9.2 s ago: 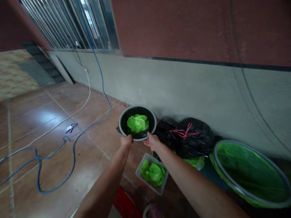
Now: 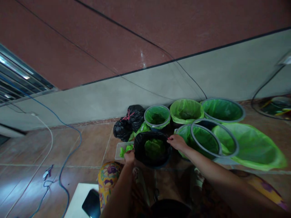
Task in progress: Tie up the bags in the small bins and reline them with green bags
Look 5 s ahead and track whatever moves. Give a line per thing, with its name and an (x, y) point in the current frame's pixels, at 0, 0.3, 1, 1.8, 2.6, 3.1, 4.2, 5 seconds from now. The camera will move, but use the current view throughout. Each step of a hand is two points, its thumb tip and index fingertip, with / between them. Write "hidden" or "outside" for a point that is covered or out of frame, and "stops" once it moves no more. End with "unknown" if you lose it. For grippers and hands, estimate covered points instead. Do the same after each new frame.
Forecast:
right hand: (168, 140)/(169, 143) (161, 139)/(161, 140) (155, 133)/(154, 130) (153, 131)/(154, 134) (155, 130)/(155, 128) (158, 145)/(159, 148) (160, 135)/(159, 138) (167, 135)/(168, 137)

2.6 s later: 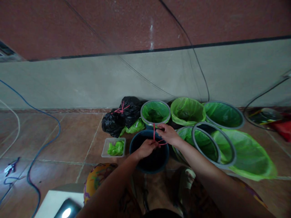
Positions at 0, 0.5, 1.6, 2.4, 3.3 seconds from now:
left hand: (158, 143)/(160, 148) (153, 143)/(156, 143) (151, 139)/(152, 141) (147, 138)/(147, 142) (154, 140)/(155, 143)
right hand: (155, 131)/(155, 129) (157, 149)/(157, 152) (159, 137)/(157, 139) (168, 137)/(167, 139) (162, 135)/(156, 126)

